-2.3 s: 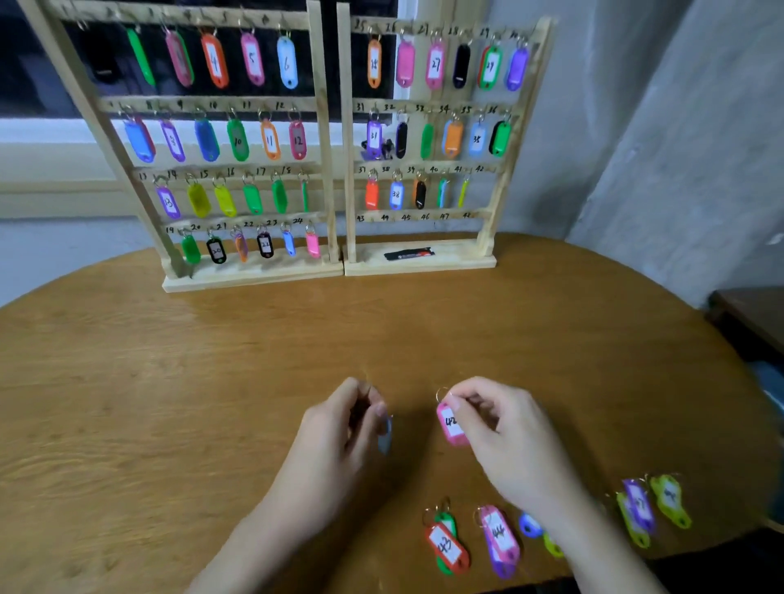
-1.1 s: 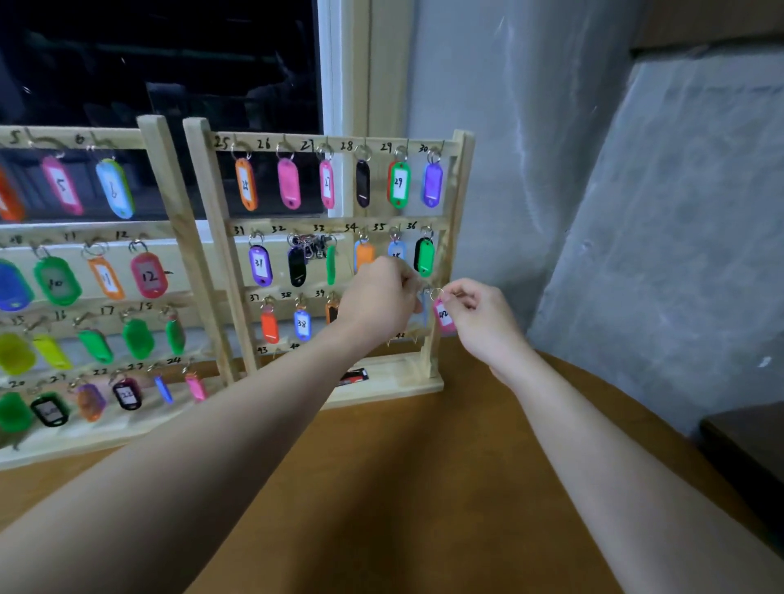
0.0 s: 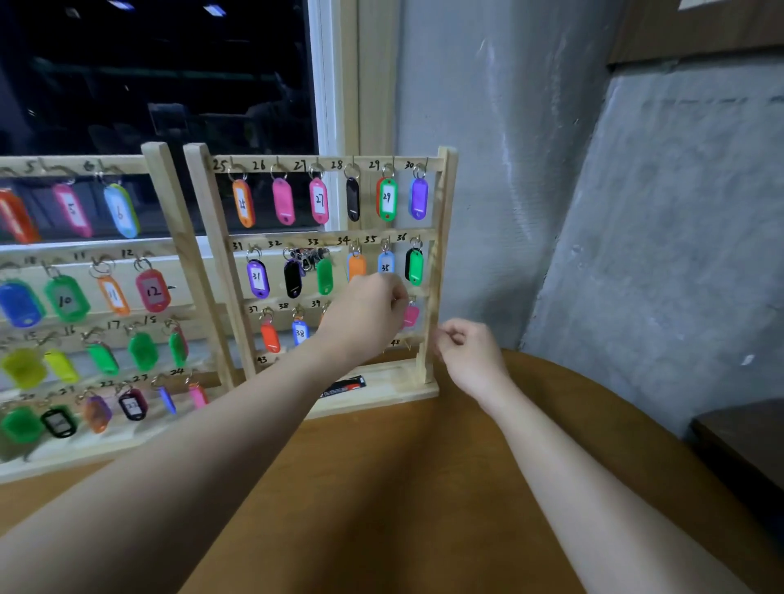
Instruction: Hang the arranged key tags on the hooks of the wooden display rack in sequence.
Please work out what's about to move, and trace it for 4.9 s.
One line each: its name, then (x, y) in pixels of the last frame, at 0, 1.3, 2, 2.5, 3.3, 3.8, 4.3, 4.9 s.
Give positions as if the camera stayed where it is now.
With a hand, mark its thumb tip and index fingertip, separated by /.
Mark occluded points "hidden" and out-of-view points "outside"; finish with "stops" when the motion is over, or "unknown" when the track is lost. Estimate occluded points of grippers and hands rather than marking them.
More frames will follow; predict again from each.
red key tag 43: hidden outside outside outside outside (304, 414) (289, 371) (291, 371)
green key tag 43: outside outside outside outside outside (267, 407) (266, 390) (264, 381)
left hand: (390, 301)/(399, 313) outside outside outside (245, 570)/(249, 591) (257, 382)/(268, 401) (259, 369)/(269, 392) (261, 363)/(264, 385)
right hand: (438, 330)/(427, 344) outside outside outside outside (298, 403)/(287, 415) (283, 367)/(275, 380) (286, 368)/(278, 379)

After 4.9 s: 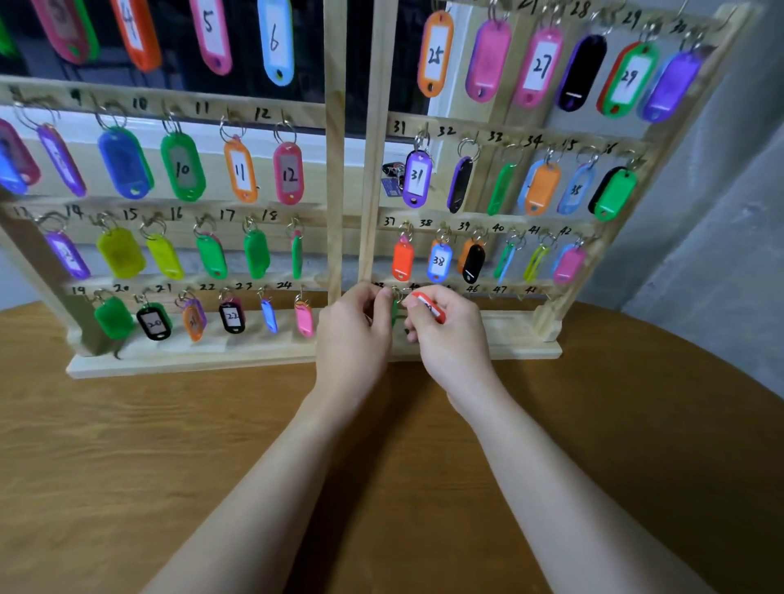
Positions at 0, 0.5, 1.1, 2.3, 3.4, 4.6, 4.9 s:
red key tag 43: (429, 305) (421, 307) (395, 322) stops
pink key tag 44: hidden hidden hidden outside outside (495, 375) (467, 326)
purple key tag 44: outside outside outside outside outside (445, 372) (440, 331)
left hand: (383, 289)/(385, 316) (378, 298)/(383, 319) (378, 330)/(383, 350) outside outside (429, 343)/(439, 362) (422, 296)/(432, 324)
right hand: (412, 300)/(404, 311) (406, 302)/(396, 315) (428, 355)/(420, 378) outside outside (495, 379)/(484, 404) (467, 328)/(455, 345)

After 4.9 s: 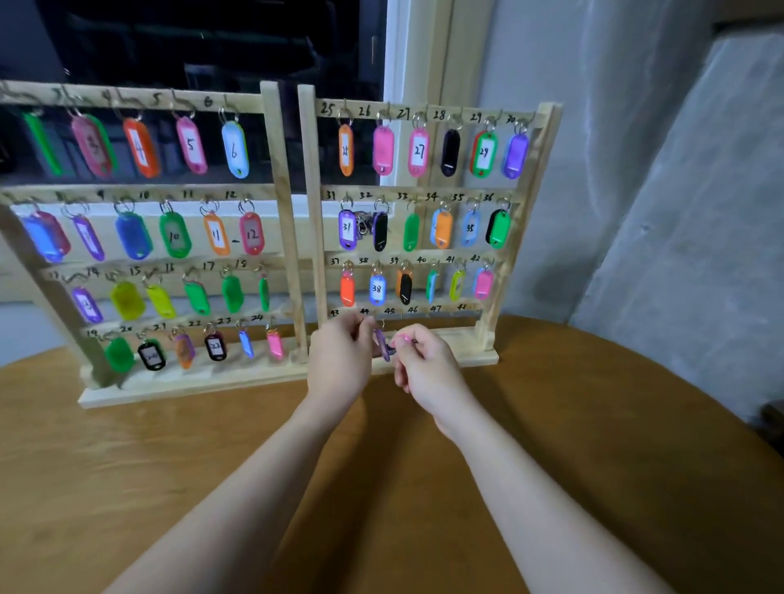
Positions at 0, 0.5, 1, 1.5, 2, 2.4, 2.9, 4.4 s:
pink key tag 44: (403, 338) (395, 324) (381, 336) (380, 332) (371, 331) stops
blue key tag 45: outside outside outside outside outside outside outside (387, 379)
yellow key tag 45: outside outside outside outside outside outside outside (422, 376)
left hand: (365, 317)/(374, 339) (362, 316)/(365, 336) (344, 357)/(346, 373) (335, 371)/(339, 382) (444, 492)/(449, 492) outside outside (374, 351)/(381, 377)
right hand: (400, 339)/(390, 353) (392, 327)/(383, 337) (383, 336)/(373, 347) (379, 332)/(370, 344) (486, 438)/(475, 466) outside outside (424, 363)/(415, 383)

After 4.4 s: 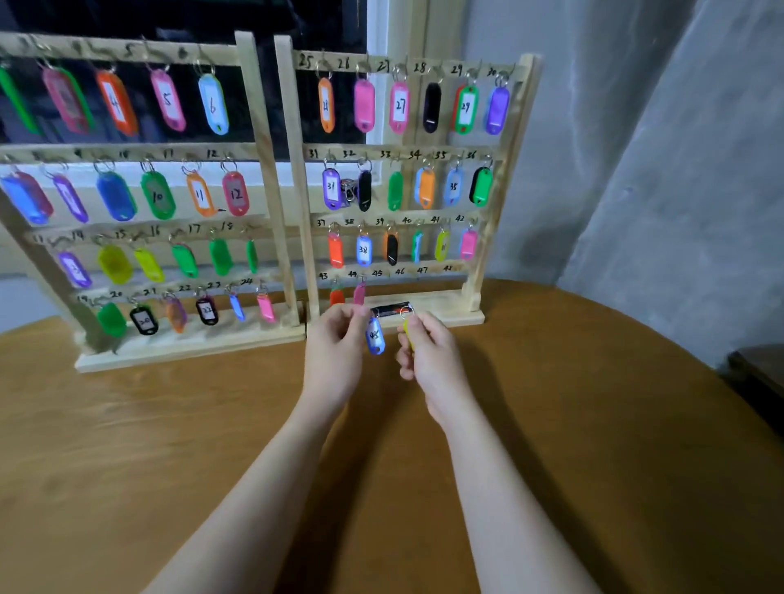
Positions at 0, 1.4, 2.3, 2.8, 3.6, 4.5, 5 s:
blue key tag 45: (375, 336) (395, 292) (388, 294) stops
yellow key tag 45: (408, 331) hidden (382, 289) hidden hidden hidden hidden
left hand: (361, 308)/(369, 332) (378, 268)/(387, 284) (358, 323)/(364, 350) (522, 541)/(521, 559) outside outside outside
right hand: (410, 319)/(402, 337) (394, 295)/(382, 304) (429, 322)/(424, 329) (624, 536)/(621, 562) outside outside (680, 584)/outside

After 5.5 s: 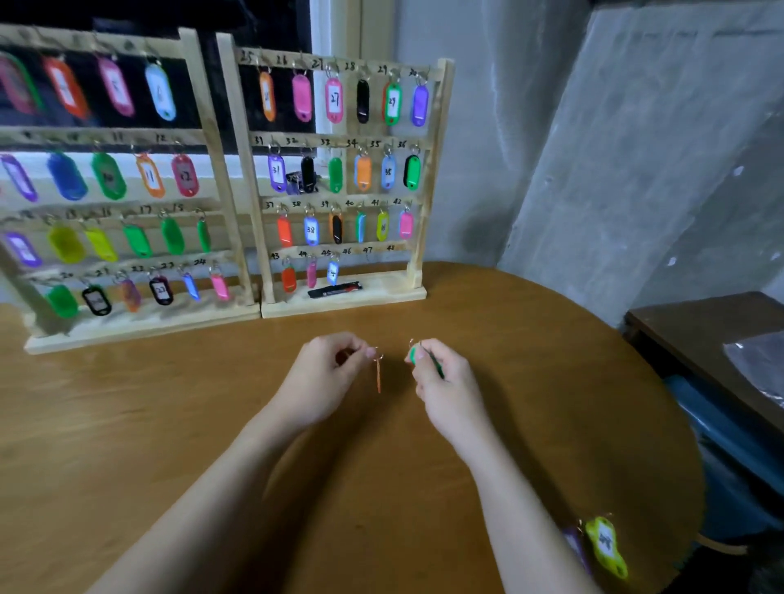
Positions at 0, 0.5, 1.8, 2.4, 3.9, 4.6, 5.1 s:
green key tag 46: (424, 358) (362, 259) (361, 267) (348, 283) hidden hidden hidden
orange key tag 46: (379, 376) (352, 266) hidden (359, 271) stops
purple key tag 47: hidden hidden hidden hidden (584, 535) (499, 406) (423, 312)
yellow key tag 47: hidden hidden hidden hidden (565, 582) (464, 445) (379, 345)
left hand: (372, 351)/(375, 364) (338, 248)/(346, 264) (348, 259)/(349, 280) (426, 367)/(433, 378) (554, 544)/(545, 541) (458, 416)/(457, 431) (366, 322)/(368, 336)
right hand: (419, 349)/(408, 364) (370, 259)/(363, 272) (369, 273)/(373, 298) (438, 358)/(430, 375) (580, 545)/(598, 582) (491, 401)/(482, 402) (408, 303)/(405, 307)

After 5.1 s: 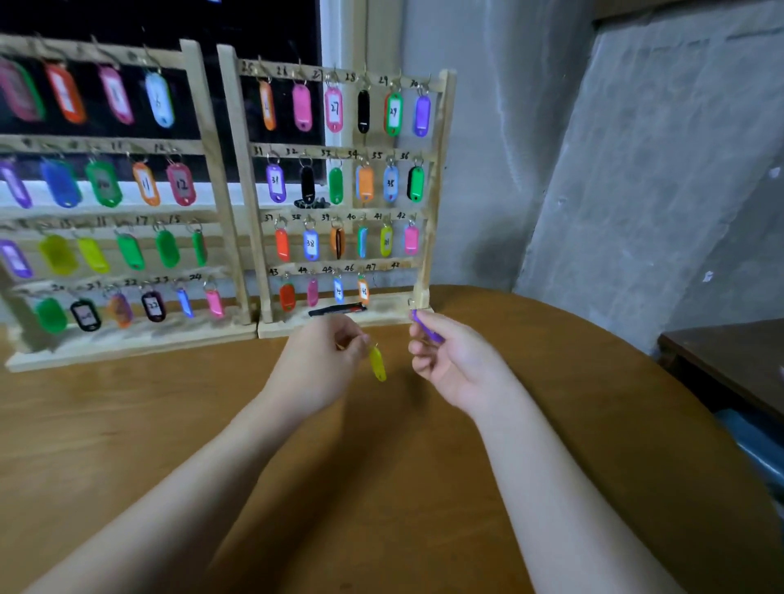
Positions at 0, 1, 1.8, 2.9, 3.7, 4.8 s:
purple key tag 47: (428, 327) (400, 286) (390, 289) hidden hidden hidden
yellow key tag 47: (377, 363) (382, 285) stops
left hand: (364, 337)/(366, 352) (378, 263)/(377, 283) (372, 271)/(372, 295) (579, 515)/(582, 515) (633, 581)/(628, 580) (644, 582)/(637, 577)
right hand: (411, 317)/(407, 321) (390, 278)/(382, 283) (399, 300)/(395, 299) (674, 500)/(689, 536) outside (650, 579)/outside

